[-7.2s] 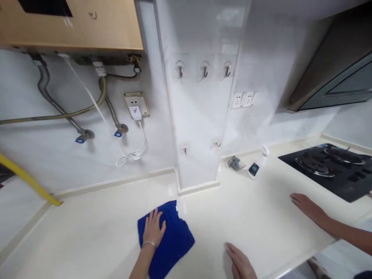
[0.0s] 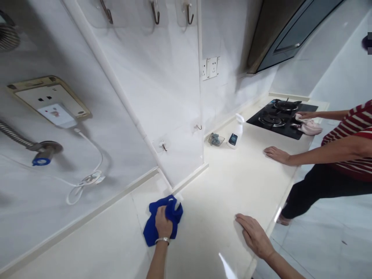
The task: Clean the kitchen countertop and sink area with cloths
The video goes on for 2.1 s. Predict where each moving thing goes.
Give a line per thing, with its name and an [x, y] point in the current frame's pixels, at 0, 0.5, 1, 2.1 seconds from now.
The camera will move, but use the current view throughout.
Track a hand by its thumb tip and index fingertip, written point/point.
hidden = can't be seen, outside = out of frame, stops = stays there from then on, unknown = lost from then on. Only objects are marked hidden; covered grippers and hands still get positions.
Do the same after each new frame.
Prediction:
blue cleaning cloth: [163, 219] [165, 193] [159, 183] [156, 207]
left hand: [169, 211]/[169, 206] [171, 187]/[166, 186] [163, 172]/[159, 172] [165, 199]/[162, 196]

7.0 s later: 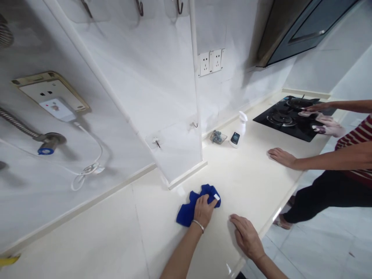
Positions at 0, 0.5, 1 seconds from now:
blue cleaning cloth: [198, 205] [182, 192] [132, 221]
left hand: [209, 203]/[214, 198] [187, 189]/[192, 180] [137, 212]/[137, 205]

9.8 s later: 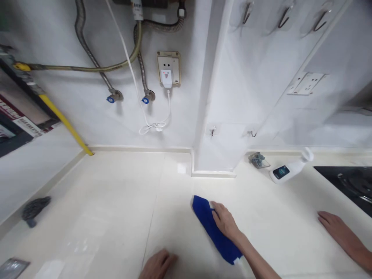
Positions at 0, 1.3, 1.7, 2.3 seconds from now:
right hand: [214, 210]/[211, 202] [201, 186]/[198, 179] [207, 193]/[202, 190] [214, 218]/[216, 222]

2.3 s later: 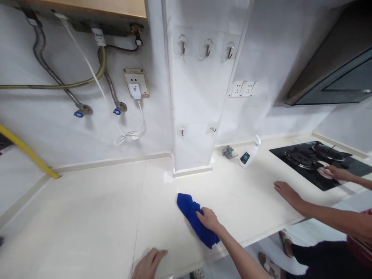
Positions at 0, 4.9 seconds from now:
blue cleaning cloth: [197, 219] [211, 183]
right hand: [198, 210]/[199, 214] [204, 183]/[211, 175]

